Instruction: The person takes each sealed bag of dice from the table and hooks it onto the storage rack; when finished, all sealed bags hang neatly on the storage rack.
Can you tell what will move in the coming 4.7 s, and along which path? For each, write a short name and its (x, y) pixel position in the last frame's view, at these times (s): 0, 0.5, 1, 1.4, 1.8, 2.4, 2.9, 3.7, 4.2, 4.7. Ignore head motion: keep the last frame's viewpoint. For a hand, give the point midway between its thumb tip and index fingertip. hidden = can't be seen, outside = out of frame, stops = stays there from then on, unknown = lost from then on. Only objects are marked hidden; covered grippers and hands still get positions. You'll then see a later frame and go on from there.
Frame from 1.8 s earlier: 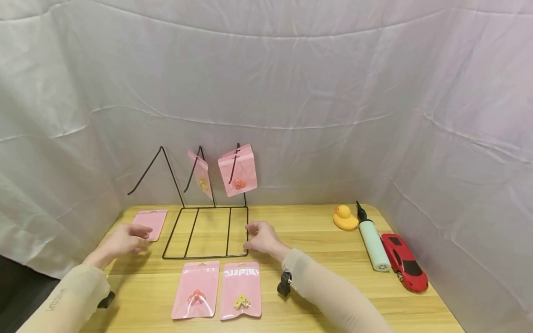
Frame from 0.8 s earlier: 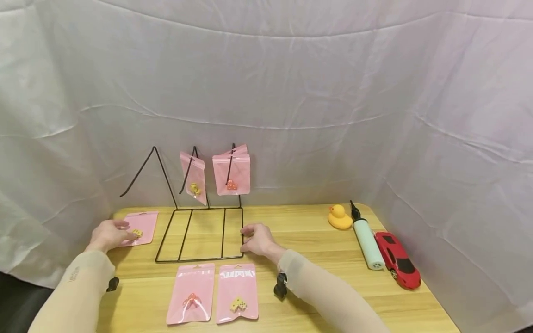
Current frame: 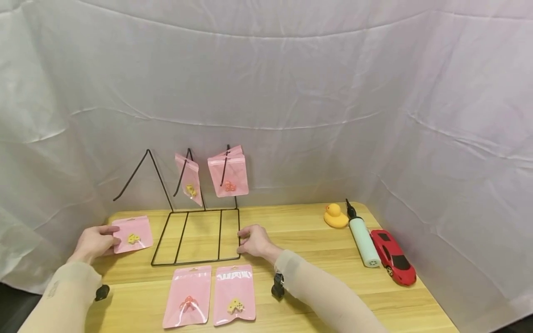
pink bag of yellow dice: (132, 234) (131, 231) (134, 227) (141, 225) (150, 224) (158, 223) (162, 228) (169, 229) (171, 225) (174, 221)
left hand: (121, 235) (118, 229) (124, 225) (134, 223) (141, 223) (147, 223) (149, 230) (152, 231) (154, 226) (159, 222)

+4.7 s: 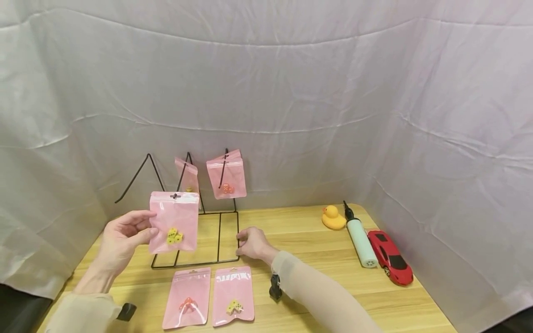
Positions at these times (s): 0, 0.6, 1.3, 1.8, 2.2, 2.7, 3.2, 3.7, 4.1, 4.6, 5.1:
pink bag of yellow dice: (174, 222) (179, 215) (179, 203) (179, 197) (182, 193) (185, 188) stops
left hand: (159, 223) (164, 216) (166, 205) (168, 198) (170, 193) (175, 188) (175, 190) (168, 215) (174, 244) (185, 271) (190, 288)

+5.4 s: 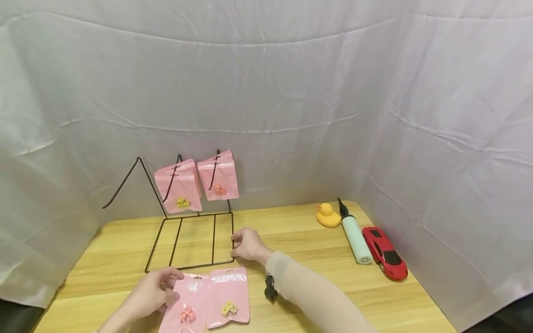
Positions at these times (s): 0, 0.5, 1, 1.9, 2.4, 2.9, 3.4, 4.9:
pink bag of red dice: (187, 304) (179, 291) (176, 282) (154, 265) (137, 253) (118, 240) (107, 237) (118, 219)
left hand: (184, 287) (172, 272) (170, 265) (138, 252) (117, 244) (94, 231) (81, 226) (96, 208)

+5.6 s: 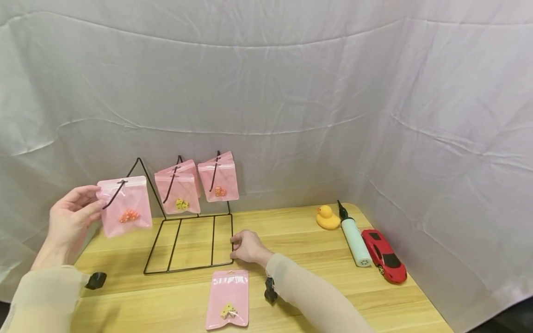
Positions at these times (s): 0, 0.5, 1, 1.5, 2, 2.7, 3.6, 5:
pink bag of red dice: (126, 206) (133, 196) stops
left hand: (106, 196) (116, 186) (117, 182) (106, 192) (120, 224) (217, 280) (222, 290) (221, 276)

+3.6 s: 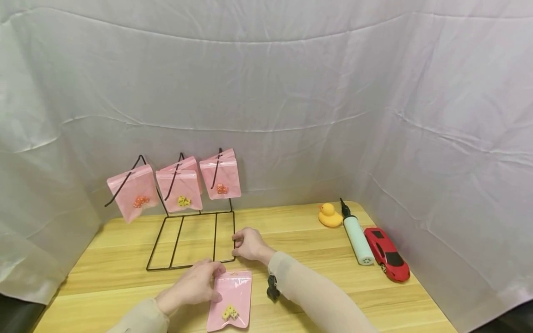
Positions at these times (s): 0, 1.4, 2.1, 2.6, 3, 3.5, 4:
pink bag of yellow dice: (231, 301) (229, 301) (229, 278) (219, 274) (202, 263) (176, 252) (145, 241)
left hand: (224, 288) (222, 273) (220, 263) (209, 257) (188, 247) (156, 235) (121, 227)

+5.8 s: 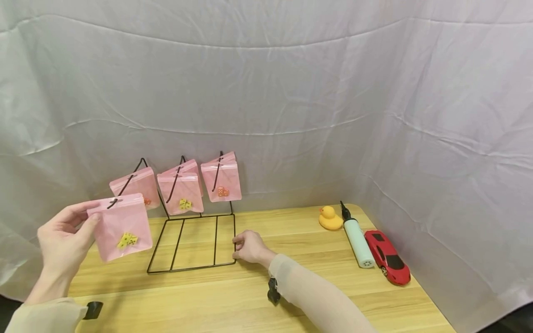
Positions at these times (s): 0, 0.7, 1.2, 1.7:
pink bag of yellow dice: (122, 227) (131, 214) (134, 206) (135, 202)
left hand: (102, 209) (112, 195) (113, 192) (118, 186)

